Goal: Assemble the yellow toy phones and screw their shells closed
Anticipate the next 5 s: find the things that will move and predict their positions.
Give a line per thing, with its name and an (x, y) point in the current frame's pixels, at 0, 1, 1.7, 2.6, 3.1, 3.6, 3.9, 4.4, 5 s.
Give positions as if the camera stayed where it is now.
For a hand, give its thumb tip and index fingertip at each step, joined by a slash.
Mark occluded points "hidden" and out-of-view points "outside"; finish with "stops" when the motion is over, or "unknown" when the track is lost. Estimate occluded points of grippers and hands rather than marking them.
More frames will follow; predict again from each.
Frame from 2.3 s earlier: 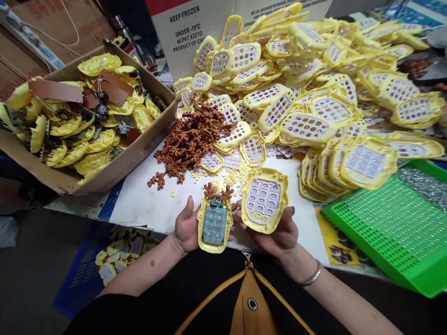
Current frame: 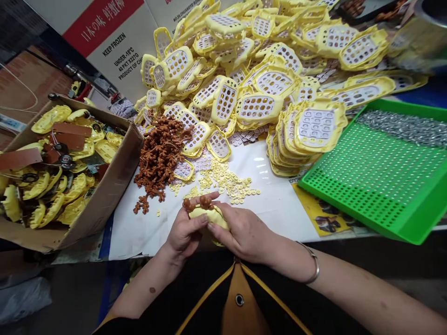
yellow toy phone back shell with antlers: (209, 220) (207, 217) (220, 206) (218, 214) (213, 214) (214, 212) (207, 206) (192, 207) (197, 214)
yellow toy phone front shell with keypad: (212, 222) (207, 214) (221, 203) (217, 212) (213, 213) (214, 211) (206, 203) (194, 204) (200, 211)
left hand: (209, 217)/(215, 196) (212, 220)/(209, 207) (221, 214)/(227, 199) (212, 220)/(222, 209) (206, 222)/(209, 210) (208, 218)/(213, 208) (205, 213)/(207, 202) (185, 219)/(192, 188) (202, 224)/(202, 199)
right hand: (208, 225)/(208, 209) (218, 220)/(218, 192) (223, 210)/(224, 199) (218, 216)/(215, 212) (217, 221)/(217, 202) (215, 214)/(218, 205) (206, 212)/(210, 198) (194, 231)/(214, 221) (198, 237)/(200, 200)

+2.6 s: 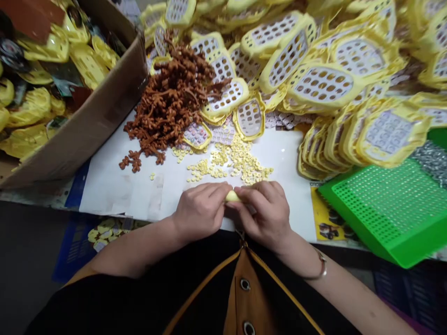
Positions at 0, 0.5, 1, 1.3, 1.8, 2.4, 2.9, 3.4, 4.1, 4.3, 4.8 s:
yellow toy phone back shell with antlers: (231, 196) (224, 195) (227, 194) (224, 185) (208, 183) (213, 192) (221, 204) (216, 207) (231, 184) (233, 183) (249, 202)
yellow toy phone front shell with keypad: (231, 195) (224, 194) (227, 192) (224, 183) (212, 180) (217, 190) (224, 201) (218, 206) (230, 188) (231, 187) (251, 202)
left hand: (220, 201)/(235, 192) (213, 201)/(218, 189) (217, 199)/(226, 189) (214, 192)/(219, 180) (212, 199)/(214, 160) (228, 209)/(222, 176) (224, 205)/(231, 182) (220, 208)/(226, 184) (216, 162)/(228, 156) (214, 162)/(227, 154) (260, 213)/(246, 190)
right hand: (233, 200)/(232, 195) (226, 203)/(235, 184) (227, 196)/(234, 187) (228, 193)/(239, 179) (204, 210)/(222, 202) (206, 217)/(215, 177) (214, 218)/(218, 172) (205, 224)/(214, 178) unknown

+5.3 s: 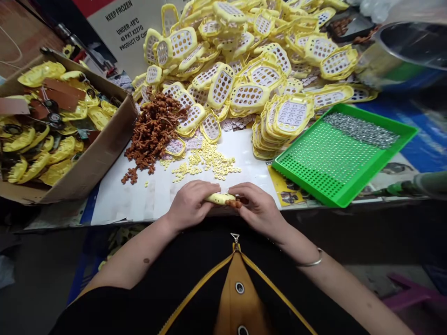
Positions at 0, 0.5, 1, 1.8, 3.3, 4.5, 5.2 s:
yellow toy phone back shell with antlers: (221, 198) (164, 162) (256, 190) (272, 182) (265, 191) stops
electric screwdriver: (430, 184) (430, 184) (430, 184) outside outside outside outside
left hand: (214, 200)/(224, 192) (158, 152)/(165, 150) (269, 189)/(265, 179) (287, 178)/(276, 175) (279, 188)/(274, 179) (278, 189)/(273, 181) (280, 190)/(272, 184)
right hand: (230, 203)/(228, 197) (219, 204)/(220, 205) unknown

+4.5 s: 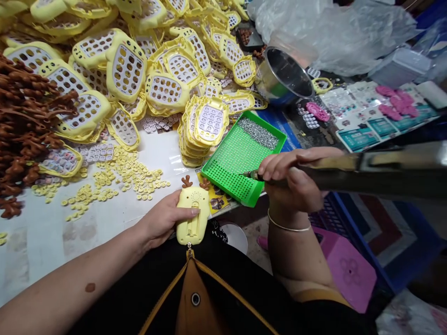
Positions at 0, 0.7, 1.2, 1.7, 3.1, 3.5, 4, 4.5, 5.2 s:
yellow toy phone back shell with antlers: (193, 215) (194, 213) (193, 219) (188, 220) (186, 197) stops
electric screwdriver: (356, 172) (355, 155) (289, 232) (284, 227) (346, 181) (310, 251) (312, 271) (352, 201) (345, 163)
left hand: (204, 211)/(201, 196) (205, 212)/(201, 198) (207, 216)/(206, 206) (200, 221)/(199, 210) (191, 187)/(185, 172) (188, 186)/(182, 171) (190, 187)/(186, 173) stops
right hand: (293, 173)/(309, 159) (268, 165)/(277, 153) (245, 246)/(248, 221) (184, 229)/(199, 225) (289, 175)/(305, 165) (253, 256)/(256, 242) (222, 267)/(236, 258) (293, 197)/(313, 186) (258, 165)/(268, 155)

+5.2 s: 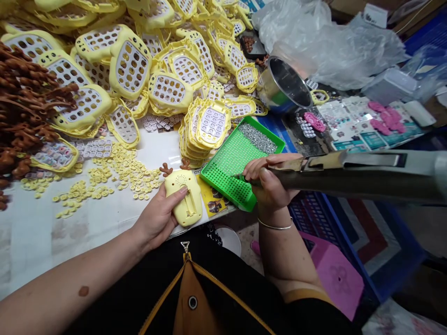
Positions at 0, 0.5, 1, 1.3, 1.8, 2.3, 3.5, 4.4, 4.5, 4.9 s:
yellow toy phone back shell with antlers: (184, 197) (184, 198) (182, 201) (182, 201) (140, 212) outside (5, 287) hidden hidden hidden
electric screwdriver: (342, 172) (298, 292) (273, 330) (274, 319) hidden hidden hidden hidden hidden hidden
left hand: (189, 188)/(184, 175) (189, 189)/(182, 175) (187, 191)/(180, 181) (188, 193)/(181, 181) (119, 185)/(144, 186) outside outside unknown
right hand: (258, 170)/(269, 161) (257, 288)/(266, 275) (196, 287)/(201, 294) (183, 281)/(200, 289) unknown

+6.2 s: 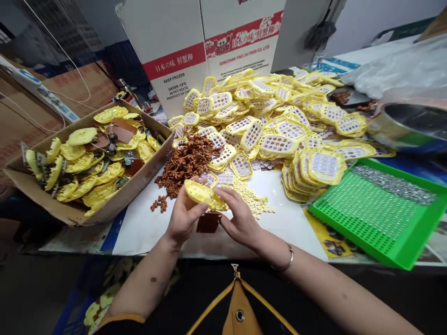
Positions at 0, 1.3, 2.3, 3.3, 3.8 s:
yellow back shell with wired circuit board and speaker: (204, 195) (216, 199) (209, 208) (223, 209) (221, 202)
left hand: (206, 202)/(197, 178) (216, 220)/(199, 185) (209, 219)/(208, 200) (212, 202)/(229, 200) (210, 196)/(222, 191)
right hand: (217, 213)/(213, 191) (232, 215)/(228, 212) (240, 227)/(236, 209) (233, 204)/(227, 198) (239, 214)/(238, 207)

